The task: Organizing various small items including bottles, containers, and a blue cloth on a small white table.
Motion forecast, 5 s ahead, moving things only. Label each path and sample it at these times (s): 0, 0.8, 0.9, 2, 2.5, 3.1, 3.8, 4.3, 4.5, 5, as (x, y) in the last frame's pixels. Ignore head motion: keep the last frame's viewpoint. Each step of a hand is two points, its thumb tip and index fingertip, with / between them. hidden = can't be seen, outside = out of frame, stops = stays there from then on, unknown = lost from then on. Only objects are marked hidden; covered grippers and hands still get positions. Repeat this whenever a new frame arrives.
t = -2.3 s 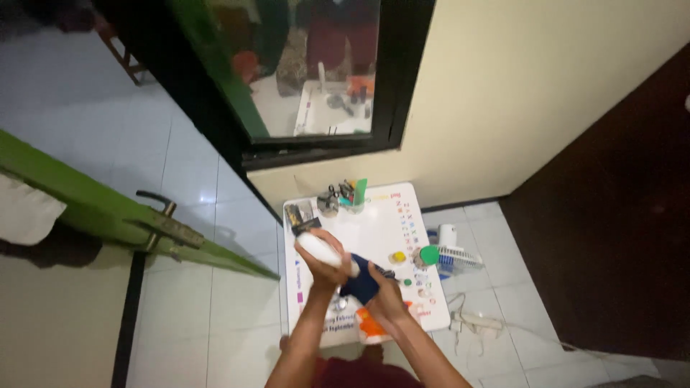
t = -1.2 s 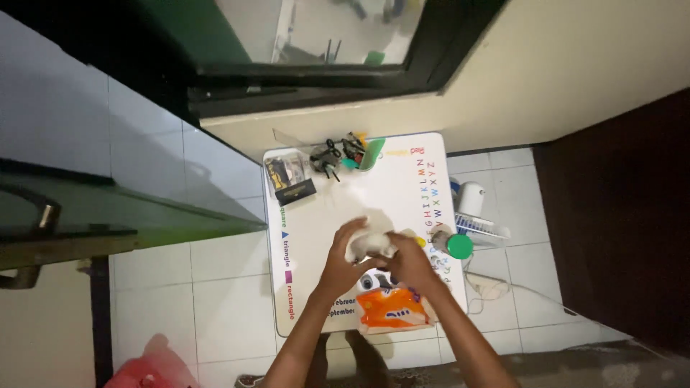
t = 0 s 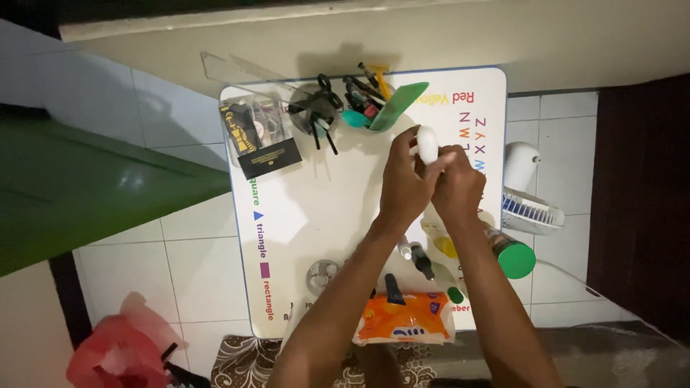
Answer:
white lotion bottle: (427, 145) (442, 89) (438, 88) (434, 89) (434, 91) (427, 105) stops
dark blue cloth: hidden (429, 139) (425, 134) (423, 141) (427, 147) (391, 179) (428, 210) (556, 369) (461, 366) (347, 363)
left hand: (454, 156)/(419, 129) (373, 203)/(358, 170) (367, 210)/(353, 173) (360, 215)/(350, 179) (360, 215)/(351, 179) (343, 155)/(298, 129) (360, 249)/(359, 234) (310, 293)/(316, 283) (234, 326)/(260, 304) (281, 353)/(287, 329)
right hand: (437, 166)/(440, 156) (418, 98)/(429, 89) (419, 96)/(429, 95) (418, 103)/(429, 90) (420, 113)/(432, 91) (366, 147)/(401, 99) (411, 164)/(420, 161) (577, 335)/(574, 325) (473, 329)/(472, 322) (346, 366)/(360, 352)

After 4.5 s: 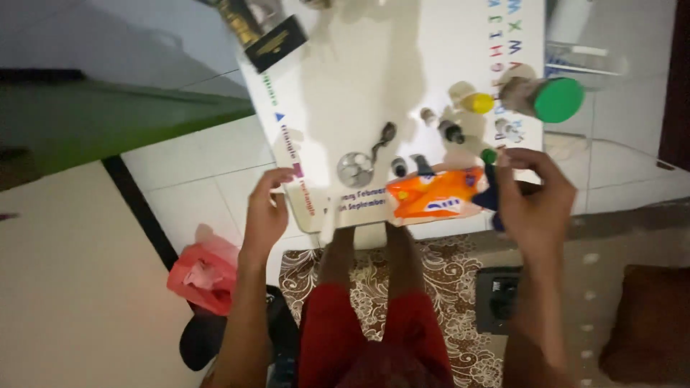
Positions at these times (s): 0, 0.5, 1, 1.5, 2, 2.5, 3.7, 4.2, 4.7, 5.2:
white lotion bottle: (329, 221) (329, 221) (361, 182) (371, 184) (351, 233) (318, 341) hidden hidden hidden hidden
dark blue cloth: (493, 196) (376, 203) (399, 259) (421, 264) (414, 246) outside hidden hidden hidden outside
left hand: (275, 197)/(293, 173) (324, 226)/(326, 206) (349, 194)/(346, 178) (369, 202)/(356, 168) (338, 216)/(355, 205) (184, 357)/(353, 294) outside unknown
right hand: (505, 157)/(504, 153) (375, 204)/(388, 191) (412, 259)/(415, 251) (432, 266)/(436, 258) (406, 295)/(432, 247) outside unknown

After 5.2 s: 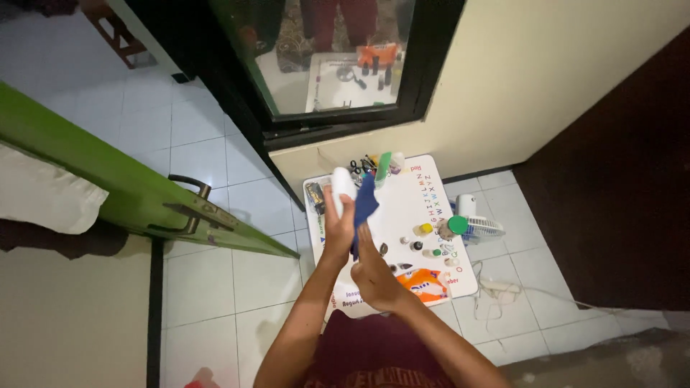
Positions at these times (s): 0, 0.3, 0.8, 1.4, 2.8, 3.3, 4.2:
white lotion bottle: (343, 192) (347, 190) (364, 197) (344, 206) (335, 212) (333, 209) (311, 211)
dark blue cloth: (364, 205) (364, 186) (376, 198) (368, 209) (368, 208) (360, 204) (357, 219)
left hand: (342, 193)/(343, 185) (352, 201)/(350, 192) (358, 201)/(351, 192) (318, 188)/(340, 205) (337, 192)/(352, 184) (323, 181)/(339, 184) (295, 199)/(301, 189)
right hand: (355, 264)/(352, 224) (353, 223)/(354, 196) (363, 215)/(350, 200) (357, 236)/(351, 245) (362, 228)/(362, 207) (360, 231)/(356, 219) (361, 245)/(353, 254)

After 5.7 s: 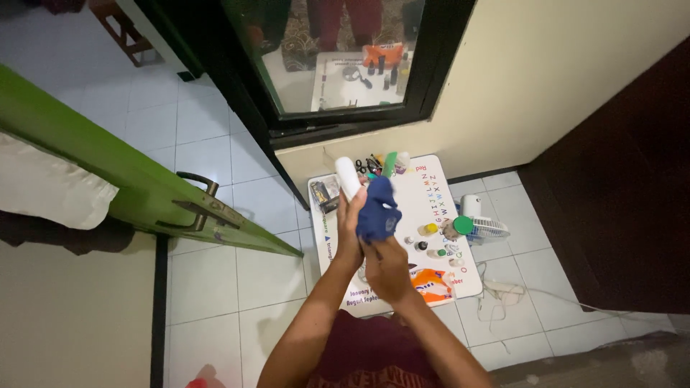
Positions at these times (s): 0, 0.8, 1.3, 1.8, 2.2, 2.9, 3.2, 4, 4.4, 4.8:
white lotion bottle: (349, 183) (344, 189) (347, 188) (328, 202) (321, 198) (383, 212) (407, 189) (405, 177) stops
dark blue cloth: (378, 211) (374, 203) (372, 208) (366, 203) (357, 225) (394, 235) (413, 218) (411, 203) (411, 202) (420, 210)
left hand: (366, 189)/(363, 179) (346, 199)/(330, 186) (359, 196)/(366, 199) (326, 187)/(334, 167) (345, 183)/(319, 174) (399, 224)/(377, 207) (377, 224)/(363, 215) (350, 292)/(350, 294) (353, 287)/(352, 289) (358, 285)/(357, 287)
right hand: (368, 239)/(361, 245) (367, 234)/(362, 252) (357, 233)/(359, 253) (369, 209)/(352, 214) (361, 222)/(354, 229) (381, 238)/(383, 217) (403, 201)/(408, 193) (403, 187)/(413, 182) (404, 186)/(412, 182) (409, 194)/(418, 187)

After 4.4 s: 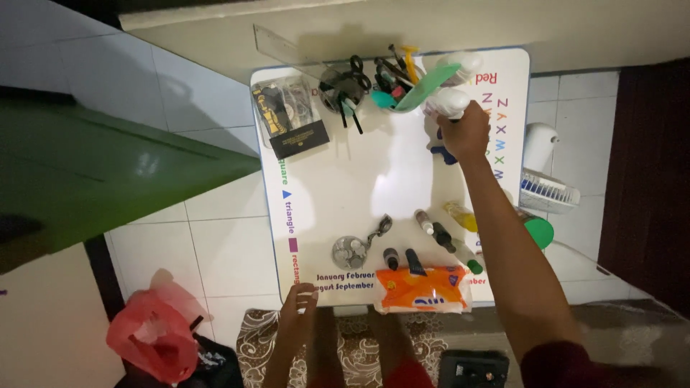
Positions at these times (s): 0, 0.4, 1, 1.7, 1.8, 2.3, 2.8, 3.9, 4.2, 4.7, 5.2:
dark blue cloth: (443, 150) (457, 179) (486, 321) (550, 328) (550, 298) (578, 288) outside outside outside hidden hidden
brown canister with green lid: (534, 231) (534, 231) (534, 231) (534, 231) (534, 231) (552, 260) outside outside outside outside outside
left hand: (315, 294)/(316, 289) (323, 298)/(323, 293) (409, 282)/(419, 259) (412, 290)/(418, 266) (410, 282)/(414, 264) (487, 302)/(480, 262) outside/(512, 369) unknown
right hand: (438, 116)/(457, 107) (445, 145)/(466, 129) (470, 312)/(483, 304) (548, 299)/(569, 294) (534, 282)/(571, 259) (533, 282)/(582, 241) outside/(574, 369) unknown

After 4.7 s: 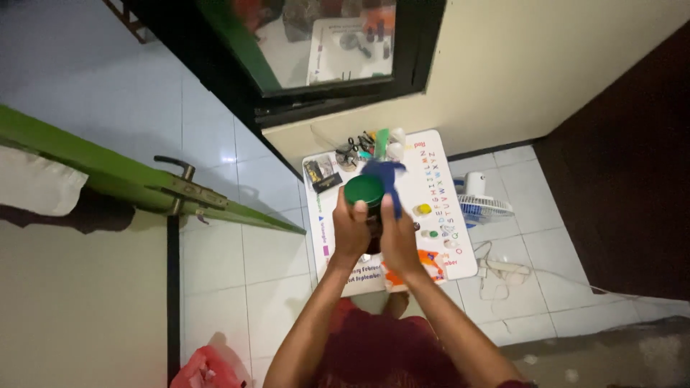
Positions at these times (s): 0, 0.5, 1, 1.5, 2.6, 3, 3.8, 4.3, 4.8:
dark blue cloth: (386, 183) (371, 199) (392, 192) (375, 178) (378, 183) (377, 185) (372, 211) (368, 205) (374, 202)
brown canister with green lid: (367, 210) (368, 231) (359, 202) (347, 197) (348, 203) (348, 202) (328, 195) (334, 188) (342, 207)
left hand: (363, 201)/(361, 190) (383, 213)/(375, 208) (364, 191)/(358, 173) (344, 184)/(350, 185) (336, 184)/(355, 180) (337, 182)/(354, 177) (303, 184)/(332, 177) (315, 176)/(346, 170) (317, 200)/(348, 187)
right hand: (382, 194)/(370, 193) (380, 203)/(360, 203) (378, 217)/(379, 196) (361, 206)/(362, 185) (361, 201)/(362, 171) (365, 199)/(363, 171) (367, 250)/(357, 223) (370, 237)/(355, 218) (377, 214)/(379, 223)

